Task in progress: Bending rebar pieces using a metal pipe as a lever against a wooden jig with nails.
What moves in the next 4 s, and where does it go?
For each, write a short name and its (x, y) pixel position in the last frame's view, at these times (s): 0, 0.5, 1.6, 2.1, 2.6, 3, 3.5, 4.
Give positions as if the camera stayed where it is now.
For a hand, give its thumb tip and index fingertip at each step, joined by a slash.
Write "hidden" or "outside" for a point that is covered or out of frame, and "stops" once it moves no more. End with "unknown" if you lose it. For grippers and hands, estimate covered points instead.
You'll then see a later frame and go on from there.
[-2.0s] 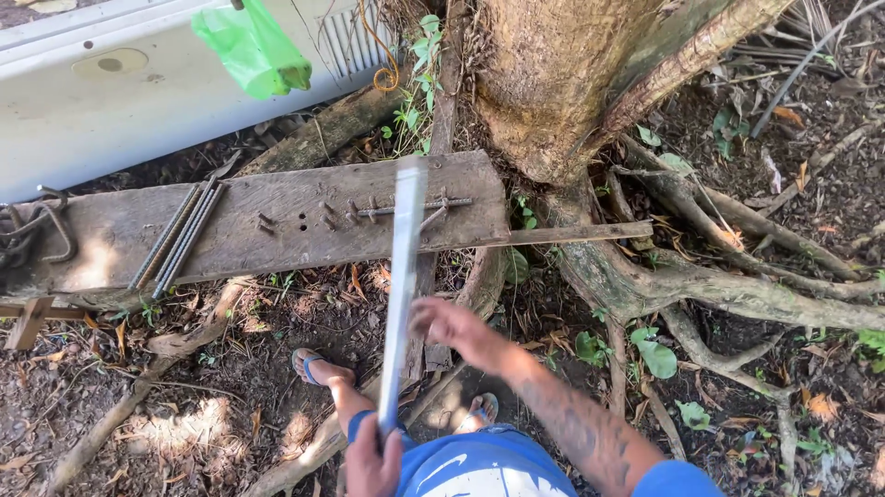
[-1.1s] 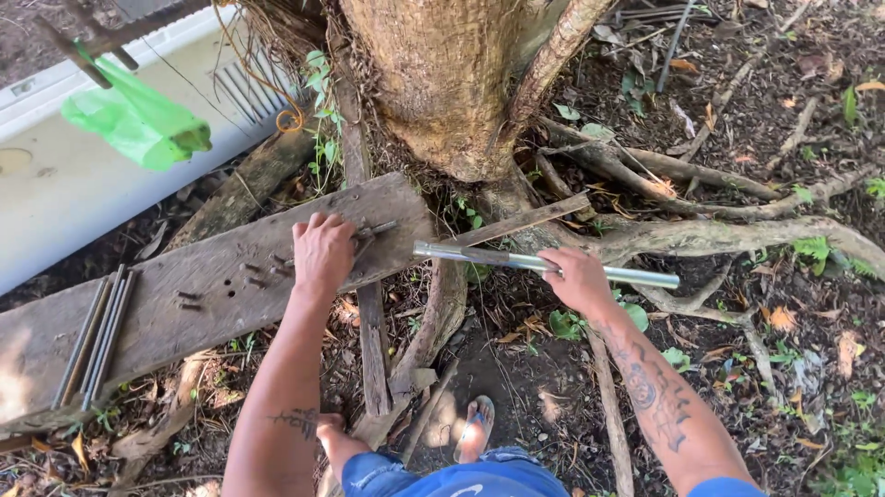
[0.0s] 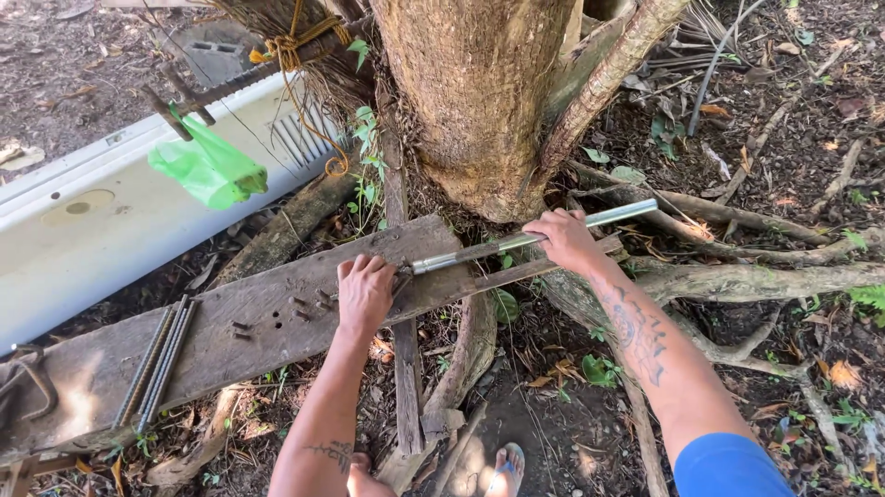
silver metal pipe: (535, 235) (538, 241) (547, 257) (540, 285) (550, 285) (550, 295) (550, 301) (528, 338)
short ribbed rebar piece: (404, 271) (404, 274) (408, 268) (402, 258) (407, 262) (408, 263) (412, 258) (416, 251)
left hand: (391, 275)/(394, 270) (390, 278)/(394, 271) (388, 275)/(396, 268) (386, 262)/(388, 258) (392, 269)/(394, 261) (389, 271)/(394, 264) (391, 266)/(398, 258) (394, 257)/(400, 242)
right hand: (541, 240)/(525, 234) (543, 248)/(525, 239) (647, 257)/(652, 254) (643, 318)/(651, 318) (646, 312)/(649, 314) (639, 327)/(645, 328) (643, 342)/(651, 349) (607, 424)/(627, 431)

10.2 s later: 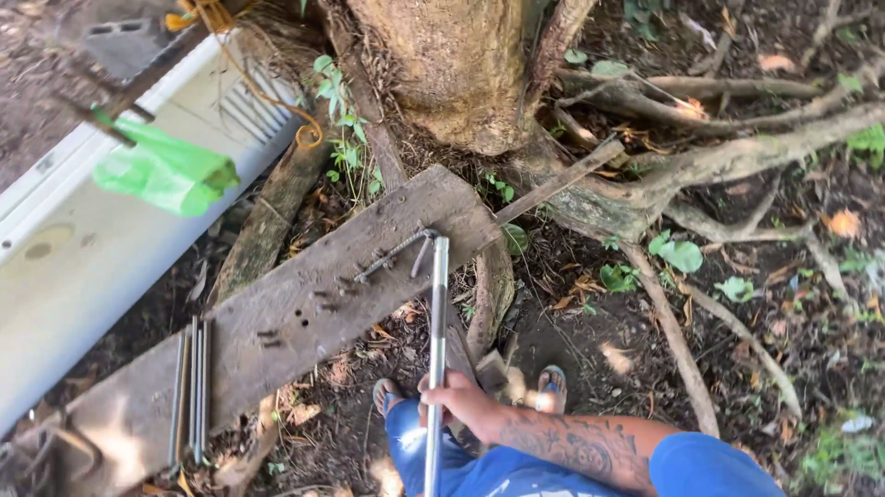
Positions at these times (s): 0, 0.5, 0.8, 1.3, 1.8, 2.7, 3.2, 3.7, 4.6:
silver metal pipe: (437, 370) (437, 428) (444, 430) (438, 396) (446, 400) (430, 418) (433, 406) (437, 394) (438, 386)
short ribbed rebar piece: (404, 246) (404, 246) (404, 246) (404, 246) (404, 246) (372, 279) (395, 271) (384, 281) (384, 281)
right hand: (423, 396)/(421, 391) (444, 455)/(440, 446) (456, 475)/(449, 461) (454, 434)/(452, 434) (470, 408)/(468, 408) (410, 268)/(414, 261) (441, 263)/(434, 252) (443, 335)/(423, 319) (454, 347)/(428, 326)

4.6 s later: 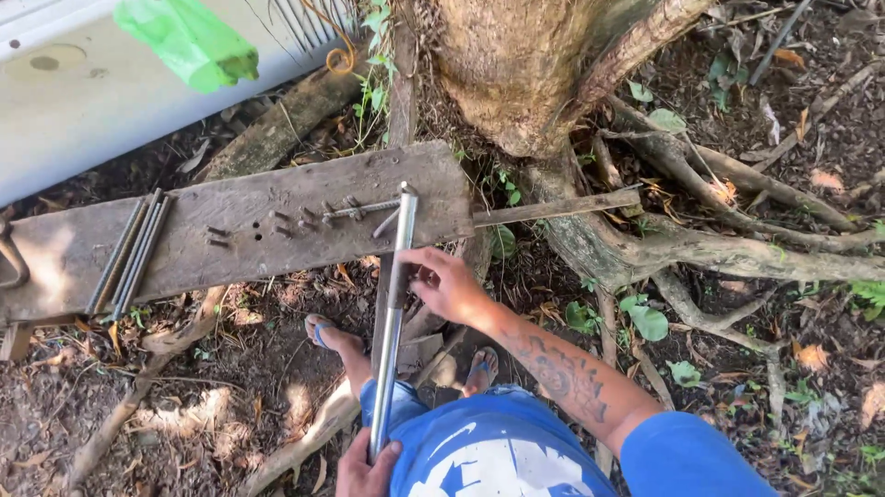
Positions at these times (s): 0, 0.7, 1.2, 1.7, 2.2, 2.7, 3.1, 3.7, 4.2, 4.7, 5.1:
silver metal pipe: (391, 326) (373, 351) (375, 345) (384, 353) (380, 352) (376, 370) (367, 366) (369, 367) (374, 370) stops
short ribbed rebar piece: (376, 207) (402, 204) (408, 183) (365, 227) (377, 219) (387, 217) stops
left hand: (397, 449)/(387, 443) (387, 455)/(376, 451) (385, 450)/(376, 453) (394, 454)/(386, 458) (391, 459)/(382, 463) (392, 477)/(377, 463) (387, 472)/(377, 466) (386, 473)/(378, 476) (388, 478)/(386, 478) (382, 484)/(389, 493) (381, 490)/(383, 472)
right hand: (417, 288)/(401, 259) (431, 190)/(430, 183) (411, 184)/(410, 179) (378, 206)/(351, 195) (435, 214)/(431, 199) (444, 213)/(447, 206) (439, 214)/(441, 208) (443, 218)/(445, 212) stops

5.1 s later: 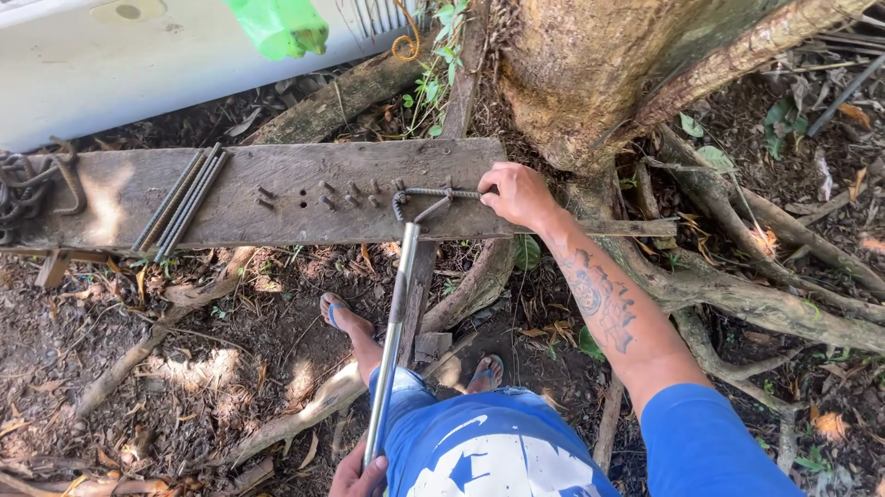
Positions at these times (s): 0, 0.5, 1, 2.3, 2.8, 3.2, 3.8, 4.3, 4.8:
silver metal pipe: (391, 345) (446, 282) (594, 223) (624, 214) (622, 202) (616, 201) (606, 195) (612, 198) (595, 194)
short ribbed rebar piece: (431, 192) (434, 177) (434, 177) (412, 168) (434, 167) stops
left hand: (384, 455)/(386, 439) (426, 393)/(418, 393) (424, 221)/(419, 218) (467, 164)/(473, 160) (407, 192)/(400, 182) (407, 201)/(389, 198) (406, 203)/(396, 203) stops
right hand: (483, 201)/(484, 194) (468, 262)/(458, 269) (572, 263)/(574, 249) (601, 224)/(612, 204) (600, 215)/(607, 195) (599, 214)/(605, 195) (591, 210)/(594, 189) (594, 211)/(598, 189) (680, 220)/(696, 220)

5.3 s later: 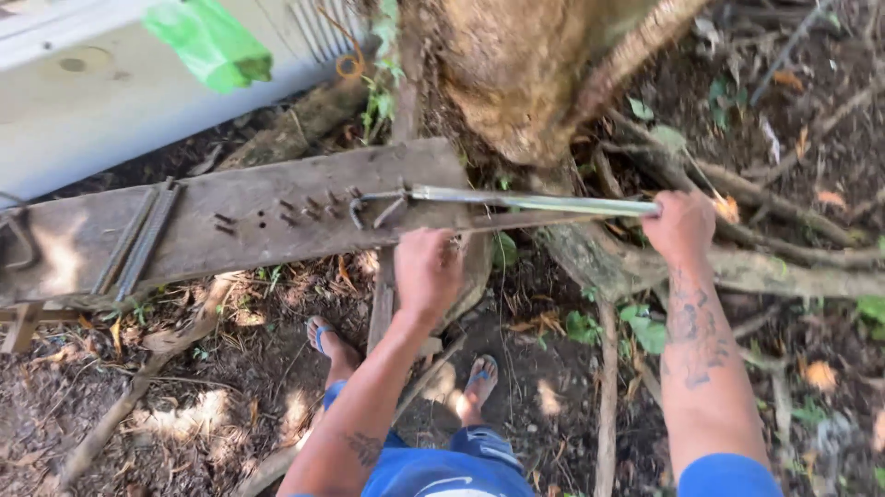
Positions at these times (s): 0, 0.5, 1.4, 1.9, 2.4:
silver metal pipe: (545, 203) (552, 209) (517, 264) (519, 268) (506, 288)
left hand: (448, 248)/(454, 239) (631, 235)/(634, 221) (591, 316)/(592, 302) (583, 317)/(585, 307) (557, 337)/(557, 330)
right hand: (645, 214)/(655, 212) (659, 233)/(664, 231) (599, 338)/(608, 340) (602, 343)/(611, 348) (571, 370)/(568, 329)

